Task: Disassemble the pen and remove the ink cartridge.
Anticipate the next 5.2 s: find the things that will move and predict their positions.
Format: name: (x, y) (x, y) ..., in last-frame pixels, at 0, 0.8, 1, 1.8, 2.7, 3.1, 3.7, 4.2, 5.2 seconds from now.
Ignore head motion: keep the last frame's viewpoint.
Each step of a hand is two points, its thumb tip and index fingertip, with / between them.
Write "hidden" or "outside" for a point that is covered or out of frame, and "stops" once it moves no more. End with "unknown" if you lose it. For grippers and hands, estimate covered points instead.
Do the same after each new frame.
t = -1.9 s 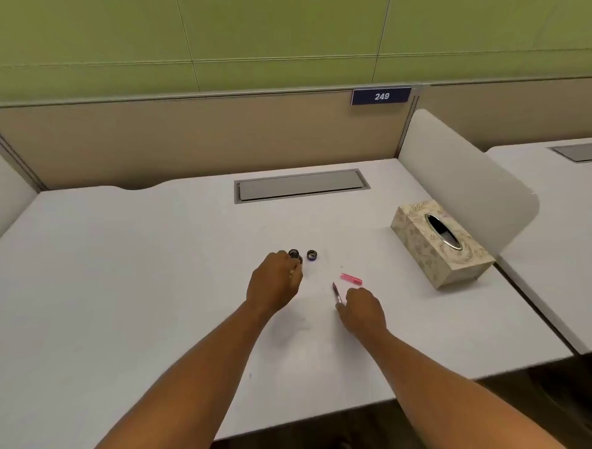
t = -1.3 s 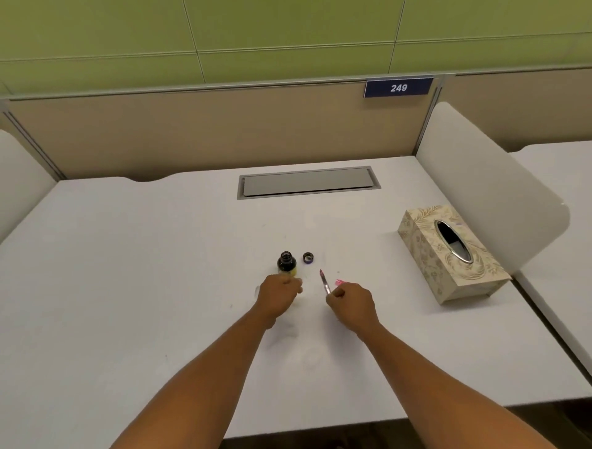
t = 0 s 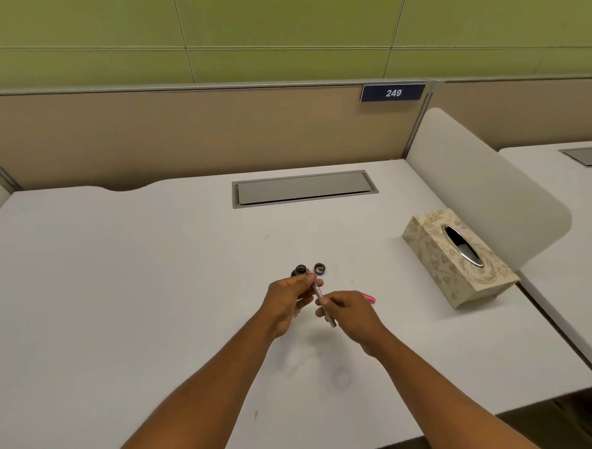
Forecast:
pen nib section with red-tipped ink cartridge: (313, 281) (322, 269) (324, 266) (325, 269) (320, 275) (324, 281) (324, 283) (327, 284) (320, 296)
silvery pink pen barrel: (326, 308) (341, 291) (343, 288) (342, 295) (337, 301) (341, 309) (341, 311) (346, 312) (364, 333)
left hand: (313, 276)/(320, 279) (322, 268)/(329, 269) (324, 264)/(330, 267) (324, 266)/(329, 269) (321, 272)/(326, 274) (324, 275)/(328, 277) (323, 278)/(328, 279) (325, 278)/(329, 280) (308, 280)/(314, 282)
right hand: (324, 299)/(316, 306) (337, 287)/(334, 293) (337, 275)/(336, 281) (334, 282)/(335, 290) (333, 293)/(328, 297) (332, 294)/(329, 304) (336, 302)/(328, 306) (336, 302)/(331, 306) (360, 328)/(358, 334)

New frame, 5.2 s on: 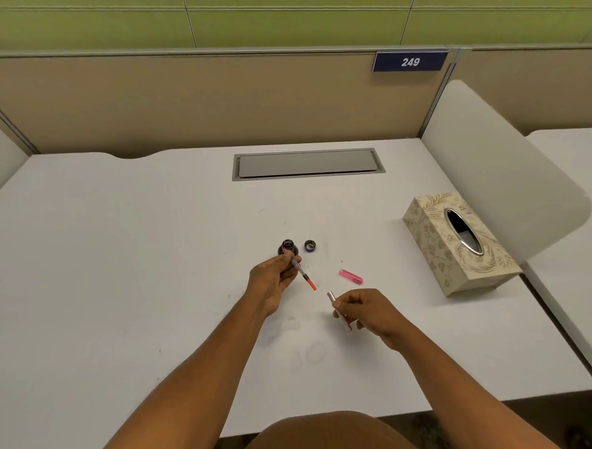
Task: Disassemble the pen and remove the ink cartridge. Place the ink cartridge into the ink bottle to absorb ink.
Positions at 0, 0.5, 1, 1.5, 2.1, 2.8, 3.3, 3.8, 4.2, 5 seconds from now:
pen nib section with red-tipped ink cartridge: (302, 271) (304, 278) (300, 276) (299, 279) (295, 274) (307, 238) (307, 231) (287, 228) stops
silvery pink pen barrel: (339, 310) (336, 294) (336, 293) (335, 293) (336, 297) stops
left hand: (291, 255)/(297, 257) (298, 260)/(303, 264) (294, 259)/(300, 261) (293, 262)/(298, 265) (288, 259)/(294, 259) (251, 242)/(259, 250) (254, 223)/(259, 233) (259, 220)/(266, 229) (272, 235)/(280, 227) (286, 239)/(294, 233)
right hand: (337, 305)/(335, 311) (333, 295)/(336, 299) (332, 294)/(341, 300) (331, 293)/(340, 298) (306, 276)/(308, 293) (326, 256)/(323, 260) (316, 213)/(316, 217) (291, 206)/(296, 213) (283, 208)/(288, 213) (284, 208)/(287, 211)

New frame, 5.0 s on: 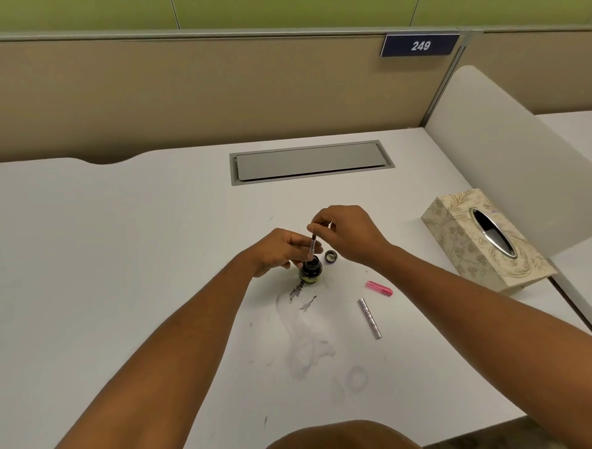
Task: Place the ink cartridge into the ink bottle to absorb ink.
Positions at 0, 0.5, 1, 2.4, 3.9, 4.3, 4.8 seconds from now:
right hand: (312, 223)/(312, 226) (315, 227)/(314, 229) (316, 237)/(316, 239) (321, 238)/(318, 232) (319, 237)/(314, 231) (315, 238)/(317, 239) (316, 237)/(319, 239)

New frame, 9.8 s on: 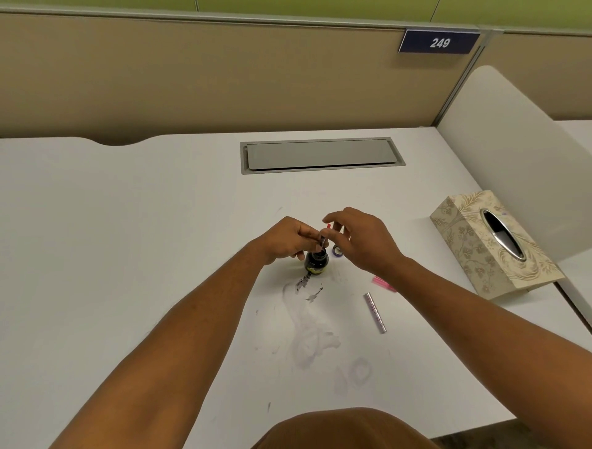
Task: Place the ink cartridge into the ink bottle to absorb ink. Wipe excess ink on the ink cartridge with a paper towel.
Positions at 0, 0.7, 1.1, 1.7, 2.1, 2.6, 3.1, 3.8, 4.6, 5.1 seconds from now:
pen nib section with red-tipped ink cartridge: (323, 242) (324, 243) (323, 242) (326, 240) (336, 240) (347, 246) (345, 248) (346, 252) (364, 242) (373, 229)
left hand: (317, 247)/(324, 242) (318, 249)/(325, 242) (317, 249)/(325, 242) (318, 247)/(326, 242) (318, 237)/(328, 233) (309, 227)/(315, 223) (301, 233)/(308, 229) (298, 240)/(305, 236) (312, 248)/(319, 244) (358, 233)/(368, 231)
right hand: (326, 229)/(326, 225) (326, 232)/(332, 232) (325, 230)/(328, 230) (333, 229)/(333, 232) (346, 228)/(345, 229) (371, 240)/(368, 241) (369, 244)/(365, 246) (370, 251)/(366, 252) (393, 256)/(390, 253) (397, 252)/(394, 248)

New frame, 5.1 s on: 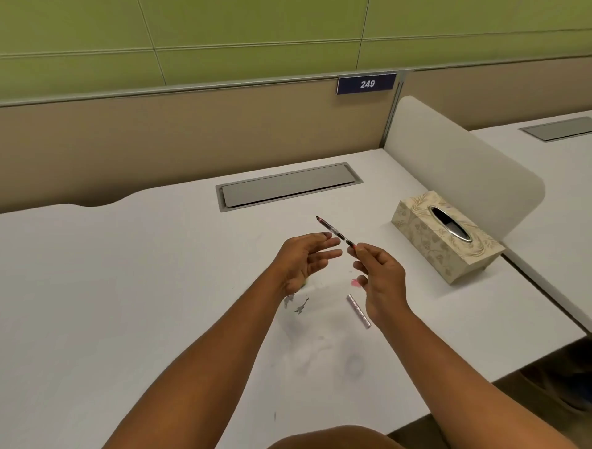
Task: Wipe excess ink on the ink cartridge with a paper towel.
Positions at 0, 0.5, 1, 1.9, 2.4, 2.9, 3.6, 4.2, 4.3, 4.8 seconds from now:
pen nib section with red-tipped ink cartridge: (337, 232) (359, 222) (378, 221) (387, 224) (392, 224) (392, 226) (389, 228) (380, 235) (373, 237) (360, 245)
white paper tissue: hidden hidden hidden hidden hidden hidden (457, 204) (404, 210) (396, 210) (345, 211)
left hand: (325, 238)/(334, 236) (359, 220)/(362, 218) (376, 215)/(378, 216) (386, 217)/(386, 219) (392, 217)/(392, 219) (392, 220)/(391, 221) (389, 221)/(388, 223) (386, 232)/(379, 229) (378, 234)/(372, 232) (359, 238)/(357, 237)
right hand: (359, 248)/(357, 245) (378, 240)/(376, 238) (427, 214)/(422, 214) (453, 227)/(448, 231) (450, 232)/(456, 237) (450, 229)/(447, 226) (468, 186)/(464, 184) (423, 188)/(417, 186) (412, 181)/(408, 183) (355, 211)/(348, 211)

